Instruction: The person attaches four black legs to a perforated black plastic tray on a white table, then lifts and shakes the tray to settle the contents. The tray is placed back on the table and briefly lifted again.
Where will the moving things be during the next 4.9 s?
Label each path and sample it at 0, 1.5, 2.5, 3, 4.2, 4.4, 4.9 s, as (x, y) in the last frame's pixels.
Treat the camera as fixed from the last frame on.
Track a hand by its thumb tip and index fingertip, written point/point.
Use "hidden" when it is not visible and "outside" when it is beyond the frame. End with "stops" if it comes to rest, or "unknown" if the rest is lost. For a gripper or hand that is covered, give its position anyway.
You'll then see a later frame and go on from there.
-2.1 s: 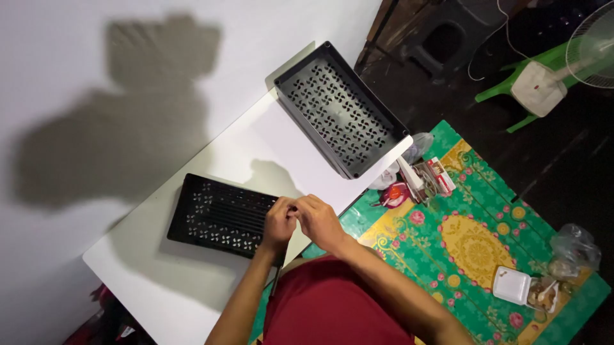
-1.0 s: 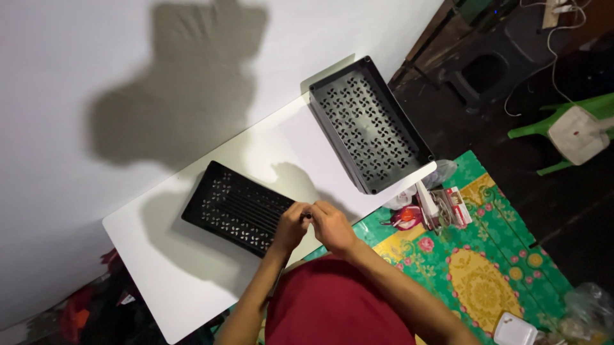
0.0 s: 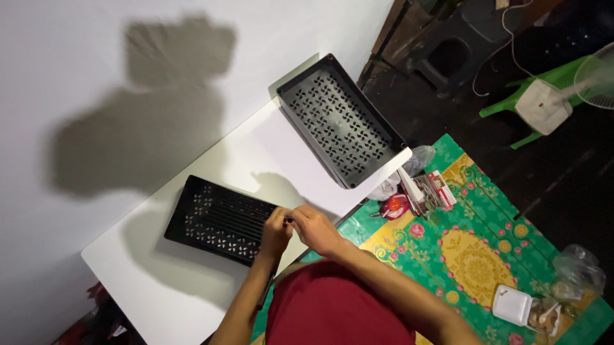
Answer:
black rod leg: (289, 219) (302, 209) (299, 208) (293, 209) (288, 211) (290, 214) (295, 212)
bunch of loose black rods: (235, 222) (246, 219) (241, 221) (241, 221) (241, 221) (240, 222) (229, 239)
left hand: (288, 219)/(291, 214) (302, 210)/(304, 204) (302, 211)/(299, 200) (305, 208)/(298, 199) (290, 226)/(290, 208) (273, 235)/(278, 218) (288, 244)/(278, 224)
right hand: (293, 225)/(289, 216) (299, 211)/(302, 203) (304, 216)/(304, 205) (301, 217)/(299, 213) (296, 221)/(292, 213) (300, 219)/(300, 220) (302, 218)/(302, 218)

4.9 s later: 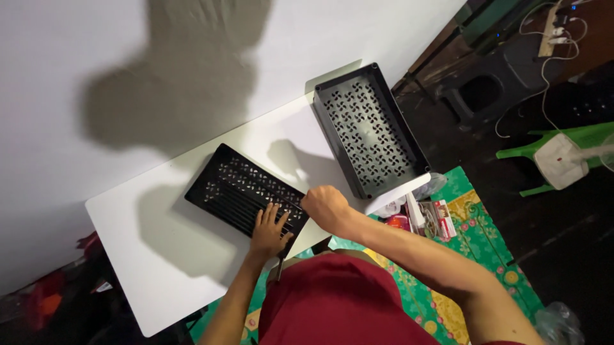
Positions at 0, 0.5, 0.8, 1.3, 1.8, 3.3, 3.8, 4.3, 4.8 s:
black perforated plastic tray: (248, 198) (245, 191) (245, 192) (248, 192) (251, 190) (251, 183) stops
bunch of loose black rods: (243, 212) (246, 200) stops
left hand: (291, 235)/(286, 212) (305, 215)/(304, 202) (314, 201)/(311, 193) (320, 207)/(314, 190) (311, 205)/(316, 199) (301, 207)/(308, 205) (305, 200)/(313, 194) (310, 203)/(314, 200) (314, 206)/(315, 203)
right hand: (316, 208)/(316, 209) (314, 209)/(310, 202) (315, 209)/(311, 203) (307, 203)/(309, 202) (308, 205)/(310, 206) (303, 203)/(310, 197) (306, 200)/(315, 194) (308, 200)/(316, 194) (311, 198)/(321, 193)

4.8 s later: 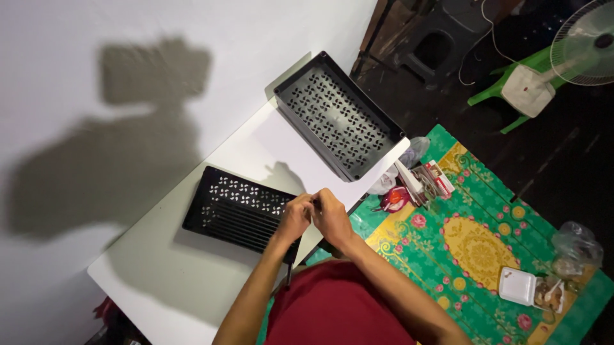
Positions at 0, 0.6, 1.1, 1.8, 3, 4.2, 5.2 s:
black perforated plastic tray: (244, 214) (244, 214) (244, 214) (244, 214) (244, 214) (230, 210) (240, 203)
black rod leg: (316, 203) (316, 202) (315, 204) (315, 208) (307, 208) (295, 182) (296, 157)
bunch of loose black rods: (243, 227) (243, 227) (243, 227) (243, 227) (243, 227) (234, 224) (246, 214)
left hand: (313, 209)/(313, 207) (311, 205)/(314, 200) (312, 212)/(315, 198) (307, 209)/(313, 202) (309, 211)/(309, 201) (295, 184)/(298, 181) (273, 222)/(270, 212)
right hand: (308, 205)/(315, 197) (311, 204)/(317, 197) (312, 211)/(311, 199) (307, 209)/(315, 203) (307, 216)/(304, 203) (300, 204)/(301, 176) (290, 157)/(286, 146)

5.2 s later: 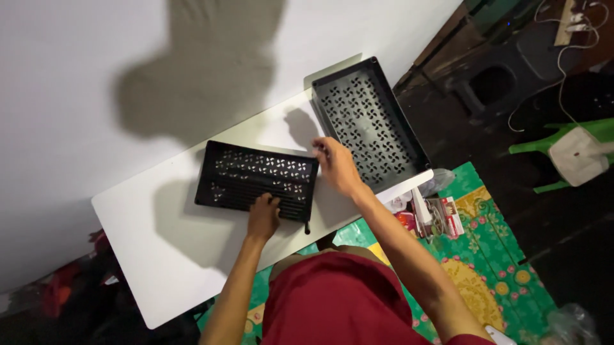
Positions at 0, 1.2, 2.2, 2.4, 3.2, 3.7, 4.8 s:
black perforated plastic tray: (257, 181) (266, 189) (277, 182) (273, 180) (262, 176) (265, 181) (264, 185)
black rod leg: (321, 153) (313, 129) (320, 119) (293, 109) (200, 128) (193, 143) (191, 143)
black rod leg: hidden (351, 133) (350, 201) (342, 179) (337, 205) (327, 207) (318, 207)
bunch of loose black rods: (257, 195) (273, 198) (283, 191) (280, 187) (262, 188) (257, 195) (257, 195)
left hand: (278, 211)/(278, 200) (271, 197)/(269, 190) (241, 245)/(252, 238) (253, 249)/(263, 243) (324, 216)/(319, 210) (323, 211)/(321, 208) (319, 212)/(318, 206)
right hand: (316, 151)/(315, 140) (330, 130)/(334, 118) (350, 194)/(349, 189) (345, 169)/(342, 166) (334, 202)/(334, 201) (324, 208)/(327, 205) (323, 216)/(319, 208)

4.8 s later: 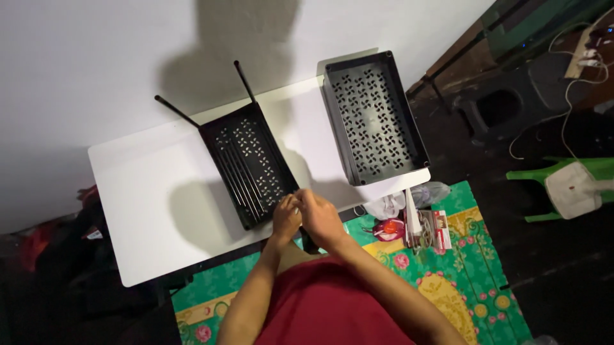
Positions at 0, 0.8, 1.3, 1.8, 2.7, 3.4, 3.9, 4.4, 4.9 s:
right hand: (301, 204)/(299, 195) (303, 200)/(305, 194) (304, 199)/(304, 190) (305, 200)/(307, 189) (305, 209)/(305, 201) (303, 204)/(310, 202) (299, 205)/(308, 202) (294, 201)/(305, 198) (299, 206)/(303, 196)

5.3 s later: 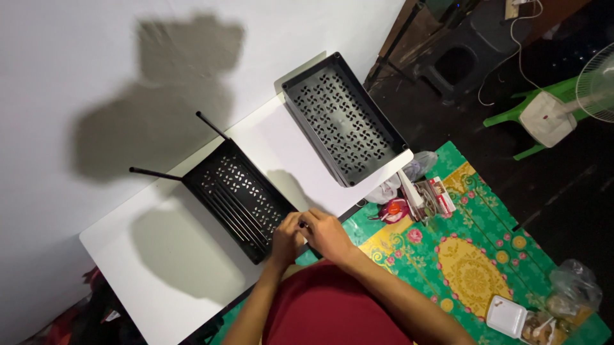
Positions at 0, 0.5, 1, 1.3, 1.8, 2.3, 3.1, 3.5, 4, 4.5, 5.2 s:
black rod leg: (156, 174) (156, 174) (156, 174) (156, 174) (156, 174) (156, 174) (156, 174) (156, 174) (156, 174) (156, 174) (134, 197)
left hand: (297, 230)/(303, 218) (301, 226)/(304, 220) (304, 227)/(304, 226) (303, 224)/(304, 220) (302, 224)/(303, 216) (304, 225)/(306, 215) (299, 221)/(301, 209) (300, 219)/(303, 208) (300, 217)/(303, 209) (297, 218)/(299, 208) (283, 230)/(277, 220)
right hand: (301, 229)/(302, 221) (301, 232)/(304, 221) (300, 232)/(303, 220) (300, 230)/(303, 222) (304, 228)/(302, 219) (299, 226)/(301, 217) (300, 219)/(300, 209) (302, 221)/(305, 204) (299, 217)/(301, 208) (296, 218)/(299, 210) (292, 217)/(300, 210)

